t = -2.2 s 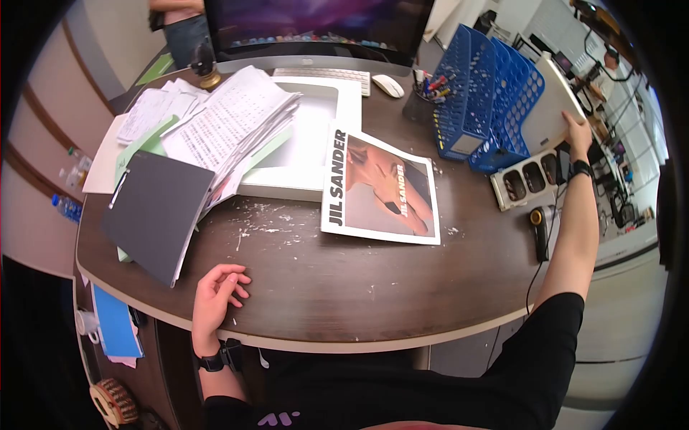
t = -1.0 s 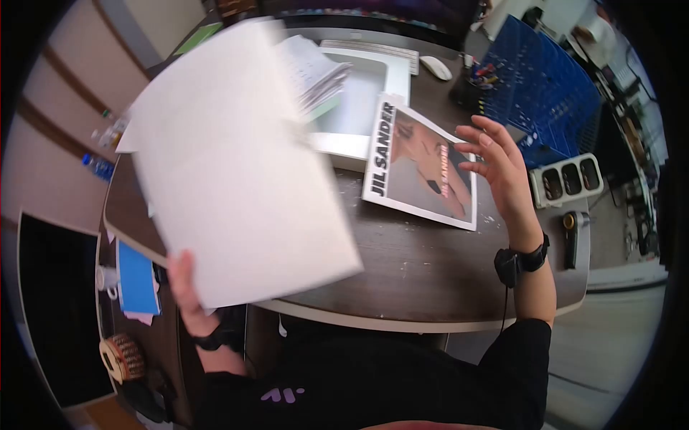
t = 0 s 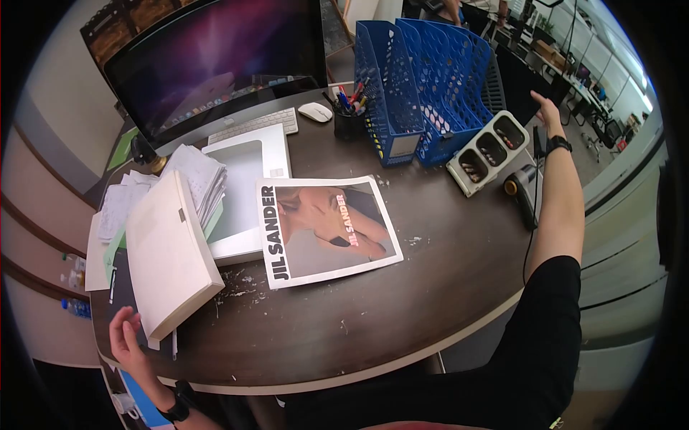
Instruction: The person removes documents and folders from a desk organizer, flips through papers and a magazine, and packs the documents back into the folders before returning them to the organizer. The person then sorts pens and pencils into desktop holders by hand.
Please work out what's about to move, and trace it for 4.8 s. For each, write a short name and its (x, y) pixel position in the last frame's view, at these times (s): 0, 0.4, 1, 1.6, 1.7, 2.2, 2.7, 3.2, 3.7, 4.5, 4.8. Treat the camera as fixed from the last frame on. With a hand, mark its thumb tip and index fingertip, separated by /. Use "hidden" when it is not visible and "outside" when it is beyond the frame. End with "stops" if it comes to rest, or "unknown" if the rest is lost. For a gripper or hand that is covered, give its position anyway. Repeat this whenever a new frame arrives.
black folder with gray flap: (517, 81) (519, 79) (551, 58) (413, 96) (338, 163) (304, 302) (383, 255) (386, 244) (366, 208) (293, 205) (293, 205)
gray-blue clipboard folder: hidden hidden hidden hidden (184, 135) (242, 224) (223, 287) (234, 309) (276, 363) (287, 332) (288, 331)
left hand: (122, 321)/(121, 308) (168, 325)/(171, 314) (175, 324)/(177, 313) (191, 314)/(201, 292) (176, 304)/(196, 279) (207, 326)/(214, 302) (178, 354)/(176, 332) (174, 364)/(177, 347) (201, 369)/(210, 362) (197, 328)/(202, 312) (196, 350)/(195, 334)
right hand: (531, 91)/(535, 98) (523, 98)/(525, 107) (573, 60)/(577, 68) (547, 83)/(546, 98) (464, 134)/(470, 159) (341, 244)/(329, 251) (433, 210)/(417, 210) (426, 223)/(426, 203) (416, 180)/(410, 161) (364, 164)/(360, 154) (412, 208)/(402, 205)

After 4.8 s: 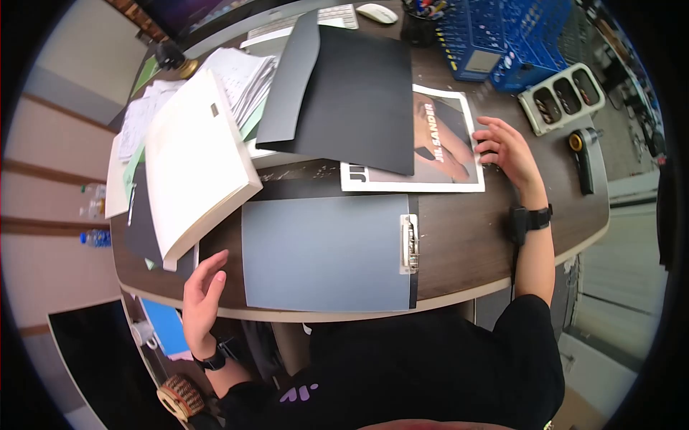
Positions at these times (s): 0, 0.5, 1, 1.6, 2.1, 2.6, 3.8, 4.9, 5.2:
bunch of dark slim pens: hidden hidden hidden hidden hidden (435, 31) (443, 33) (446, 150) (460, 139)
left hand: (222, 273)/(221, 252) (317, 287)/(310, 237) (324, 283)/(323, 244) (447, 16)/outside (436, 12)/(428, 7) (445, 36)/(441, 32) (464, 49)/(451, 31) (493, 115)/(469, 120) (480, 73)/(465, 83)
right hand: (490, 127)/(477, 123) (479, 131)/(468, 127) (481, 132)/(470, 125) (479, 133)/(468, 128) (480, 134)/(469, 131) (480, 134)/(468, 131) (479, 133)/(468, 132) (505, 138)/(497, 132) (501, 141)/(495, 132)

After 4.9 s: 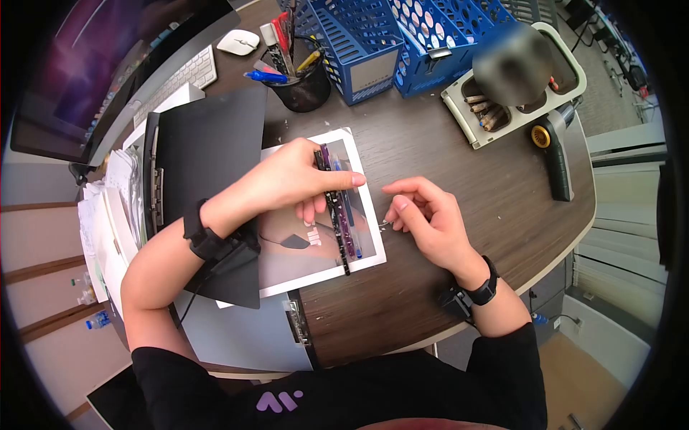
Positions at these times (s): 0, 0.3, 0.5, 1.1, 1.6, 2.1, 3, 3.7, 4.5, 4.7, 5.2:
bunch of dark slim pens: (338, 210) (341, 205) (354, 206) stops
bunch of pens with yellow pencil and marker: (286, 52) (286, 52) (286, 52) (286, 52) (298, 46) (296, 57) (309, 179) stops
bunch of blue, red and pink pens: (269, 76) (269, 76) (269, 76) (269, 76) (269, 76) (269, 76) (269, 76) (269, 76) (293, 55) (283, 55) (267, 60)
left hand: (365, 180)/(335, 192) (316, 136)/(304, 154) (278, 68)/(269, 67) (248, 60)/(255, 25) (318, 60)/outside (310, 37)/(293, 37) (327, 166)/(292, 160) (253, 78)/(232, 75) (299, 65)/(270, 54) (290, 52)/(268, 52) (224, 15)/(207, 32)

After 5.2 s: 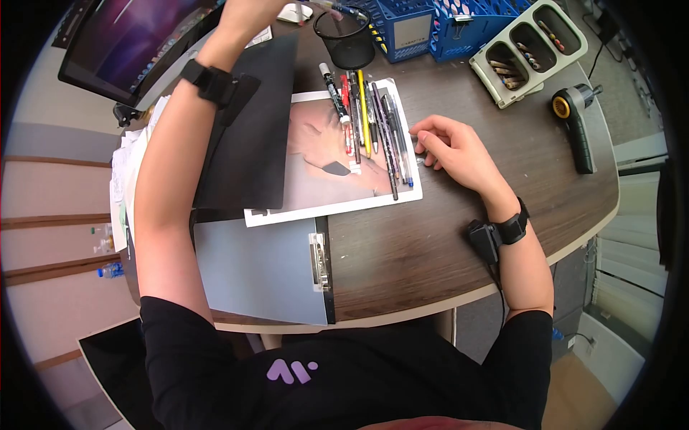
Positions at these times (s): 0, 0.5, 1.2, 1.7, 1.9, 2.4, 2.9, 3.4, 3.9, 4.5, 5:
bunch of blue, red and pink pens: (328, 6) (396, 102) (404, 116) stops
bunch of wooden colored pencils: (506, 72) (506, 72) (506, 72) (501, 68) (499, 66) (493, 64) (373, 122) (460, 159) (427, 181) stops
bunch of wooden colored pencils: (529, 56) (529, 56) (529, 56) (529, 56) (529, 56) (529, 56) (529, 56) (529, 56) (529, 56) (517, 46) (510, 45)
left hand: outside (401, 80)/(384, 89) (317, 281)/(321, 278) (309, 253)/(317, 260) (304, 251)/(314, 260) stops
right hand: (423, 135)/(413, 135) (430, 122)/(420, 117) (449, 105)/(441, 101) (492, 77)/(497, 68) (493, 75)/(499, 71) (504, 71)/(505, 70) (432, 106)/(430, 96) (507, 163)/(505, 154) (514, 153)/(520, 146) (513, 56)/(527, 54) (526, 44)/(532, 44)

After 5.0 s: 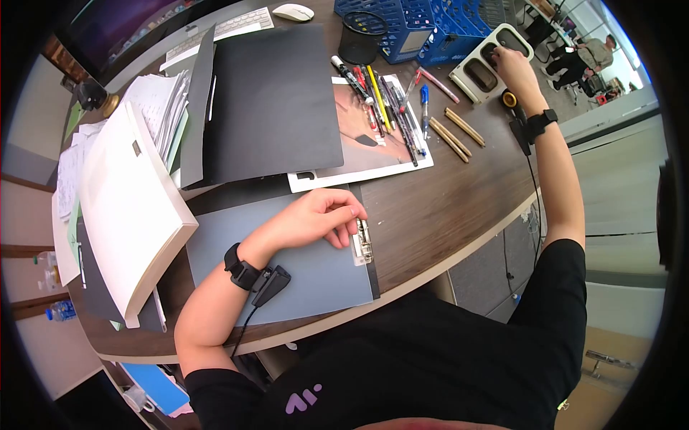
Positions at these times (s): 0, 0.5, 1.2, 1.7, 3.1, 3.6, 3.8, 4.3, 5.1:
bunch of wooden colored pencils: (494, 56) (460, 107) (462, 114) stops
bunch of wooden colored pencils: hidden hidden (510, 46) (509, 43) (453, 105) (402, 142) (379, 113) stops
right hand: (493, 56)/(496, 56) (480, 102)/(474, 101) (492, 53)/(500, 43) (500, 48)/(510, 42) (485, 106)/(476, 99) (423, 117)/(423, 100) (426, 96)/(425, 82) (402, 99)/(396, 88) (397, 121)/(386, 106)

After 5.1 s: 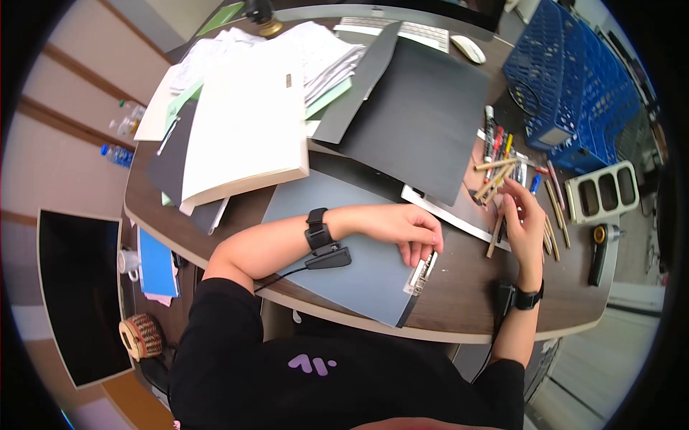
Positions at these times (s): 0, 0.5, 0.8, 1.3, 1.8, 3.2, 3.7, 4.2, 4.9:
black folder with gray flap: (407, 113) (407, 113) (407, 113) (407, 113) (407, 113) (422, 81) (451, 136) (545, 152) hidden
left hand: (438, 238)/(437, 253) (436, 242)/(434, 254) (436, 241)/(434, 255) (436, 238)/(435, 254) (438, 267)/(442, 260) (270, 91)/(274, 41) (370, 180)/(376, 122) (399, 163)/(408, 136) (400, 206)/(408, 192)
right hand: (508, 197)/(507, 180) (460, 235)/(463, 240) (452, 252)/(449, 249) (447, 257)/(445, 260) (449, 255)/(446, 259) (509, 251)/(474, 227) (534, 205)/(537, 165) (613, 216)/(623, 195) unknown

